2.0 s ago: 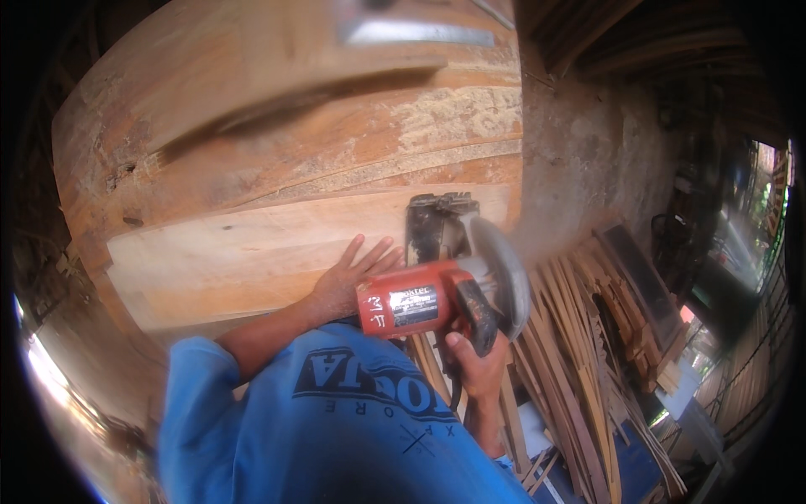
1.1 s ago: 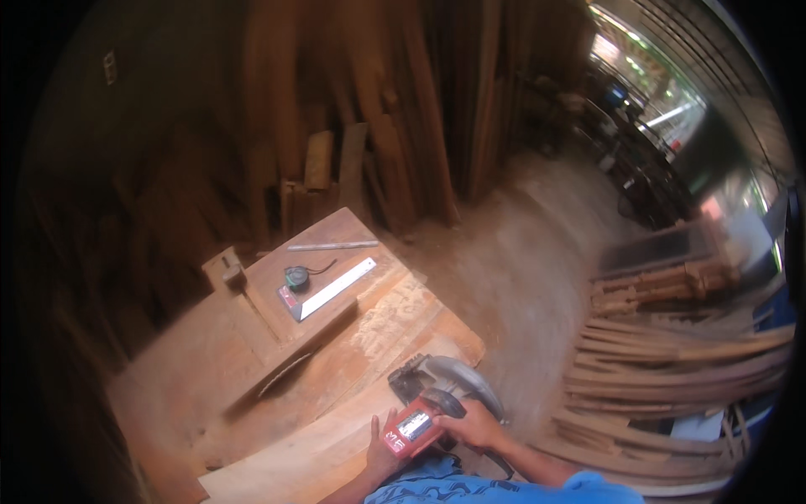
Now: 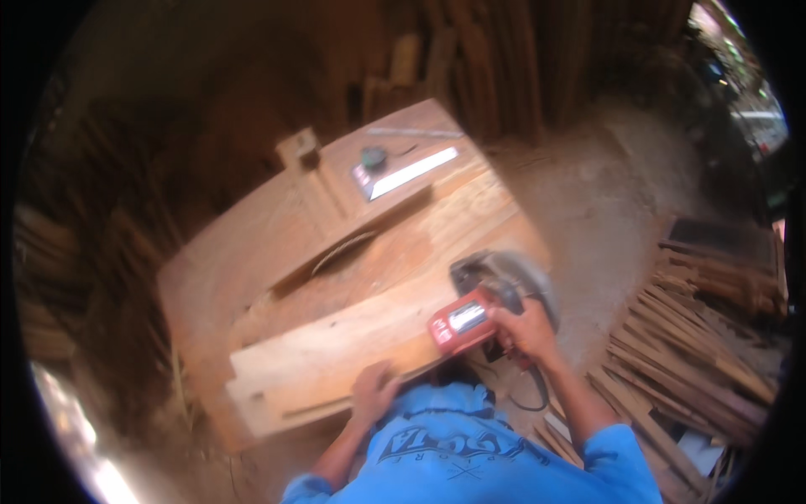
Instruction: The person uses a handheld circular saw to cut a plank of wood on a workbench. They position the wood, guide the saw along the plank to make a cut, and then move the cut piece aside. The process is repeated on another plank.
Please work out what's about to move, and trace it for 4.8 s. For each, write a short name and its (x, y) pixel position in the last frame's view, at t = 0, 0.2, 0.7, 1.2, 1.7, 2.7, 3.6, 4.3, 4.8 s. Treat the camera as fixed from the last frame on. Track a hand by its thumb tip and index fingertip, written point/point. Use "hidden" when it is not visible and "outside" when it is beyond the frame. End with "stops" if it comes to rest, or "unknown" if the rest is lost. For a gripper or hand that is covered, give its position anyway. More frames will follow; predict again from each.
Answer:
left hand: (395, 383)/(390, 370) (333, 446)/(343, 452) (331, 439)/(344, 442) (362, 420)/(382, 422) (229, 493)/(216, 453) outside outside outside/(304, 503) outside/(306, 494)
right hand: (491, 312)/(494, 317) (496, 312)/(496, 315) (503, 307)/(501, 309) (501, 306)/(501, 309) (503, 301)/(502, 306) (505, 296)/(506, 300) (505, 297)/(504, 304) (500, 304)/(502, 311) (500, 304)/(501, 309)

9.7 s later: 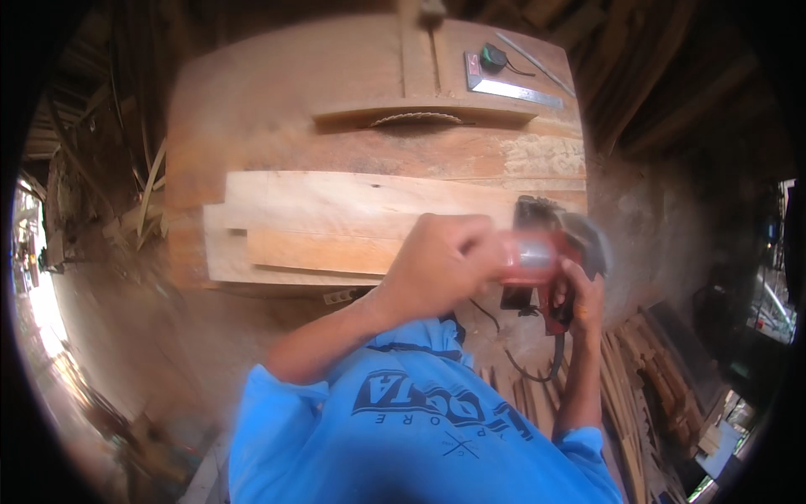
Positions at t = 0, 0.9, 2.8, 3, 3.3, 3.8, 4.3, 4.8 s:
left hand: (515, 250)/(483, 272) (474, 244)/(474, 258) outside unknown

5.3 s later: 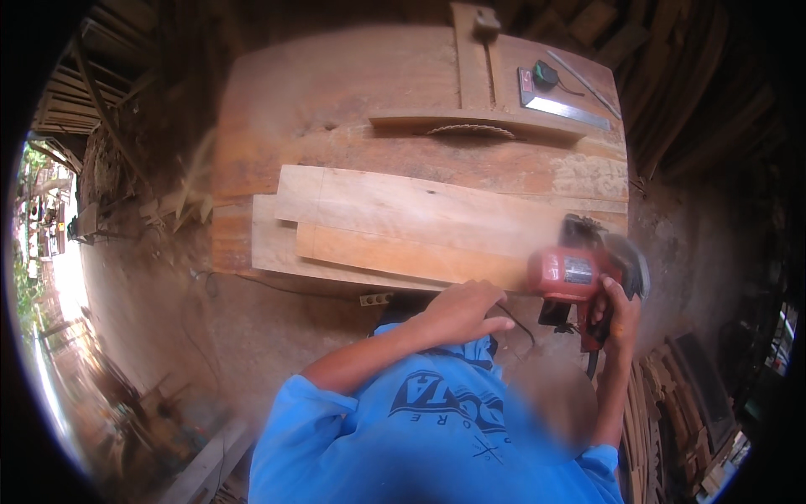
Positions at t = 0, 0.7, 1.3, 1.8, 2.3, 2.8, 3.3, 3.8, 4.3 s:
right hand: (609, 276)/(600, 279) (608, 280)/(601, 282) (608, 278)/(601, 280) (608, 278)/(600, 282) (605, 278)/(599, 286) (603, 281)/(596, 282) (600, 285)/(594, 284) (597, 292)/(594, 285) (592, 301)/(592, 293)

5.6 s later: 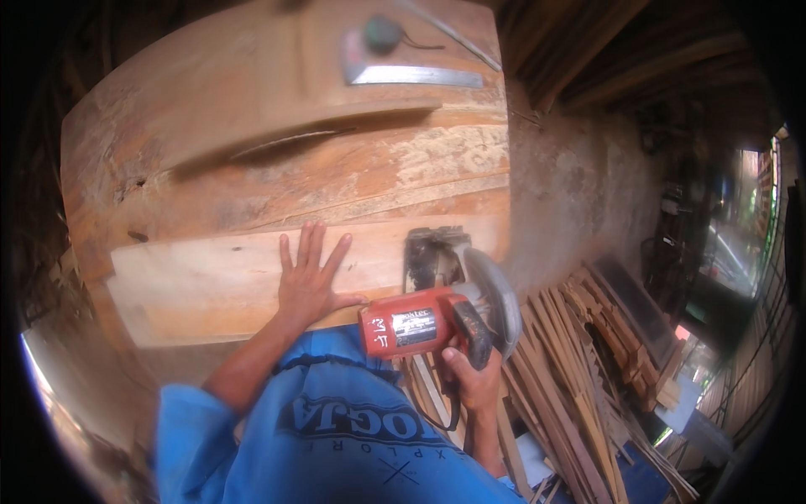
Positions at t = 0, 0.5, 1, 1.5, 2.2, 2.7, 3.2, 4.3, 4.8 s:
red circular saw: (442, 307) (442, 306) (443, 306) (443, 305) (444, 302) (444, 300) (444, 296) (446, 284) (447, 277)
right hand: (443, 349)/(449, 341) (446, 349)/(451, 350) (445, 350)/(451, 350) (445, 349)/(451, 349) (446, 346)/(453, 344) (446, 345)/(453, 343) (448, 343)/(453, 339) (453, 330)/(458, 326) (455, 324)/(461, 319)

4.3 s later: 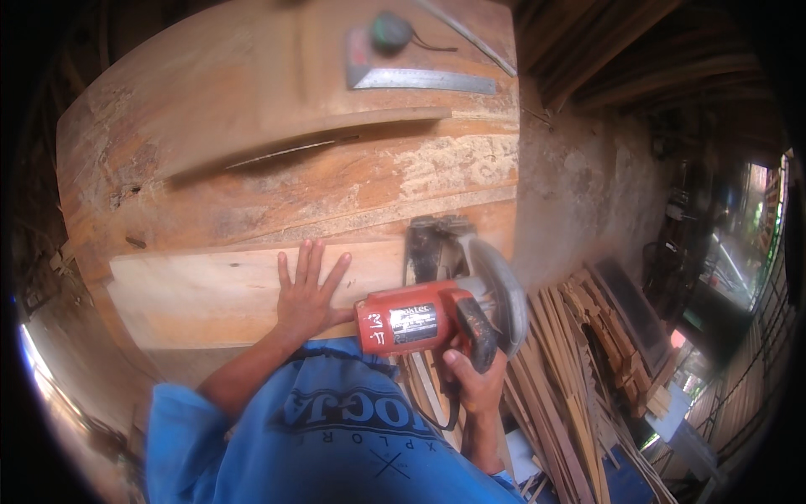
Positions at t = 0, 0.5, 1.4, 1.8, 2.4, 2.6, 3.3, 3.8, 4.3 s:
red circular saw: (442, 304) (444, 297) (447, 276) (447, 266) (450, 281) (481, 341) (444, 385) (438, 369) (465, 363)
narrow orange-toned plank: (272, 329) (272, 329) (272, 329) (272, 329) (272, 329) (272, 329) (272, 329) (272, 329) (317, 319)
small wood offcut: hidden hidden hidden hidden hidden hidden (434, 279) (500, 316) (507, 319)
left hand: (359, 313)/(346, 255) (357, 310)/(345, 258) (356, 317)/(346, 262) (360, 317)/(348, 260) (361, 308)/(348, 246) (361, 303)/(347, 241) (433, 300)/(456, 281) (465, 348)/(497, 328) (405, 304)/(421, 293)
right hand: (446, 350)/(451, 344) (448, 345)/(455, 338) (455, 327)/(462, 305) (459, 310)/(465, 285) (466, 317)/(469, 290) (495, 383)/(499, 355) (452, 380)/(450, 384) (448, 362)/(445, 366) (471, 362)/(468, 362)

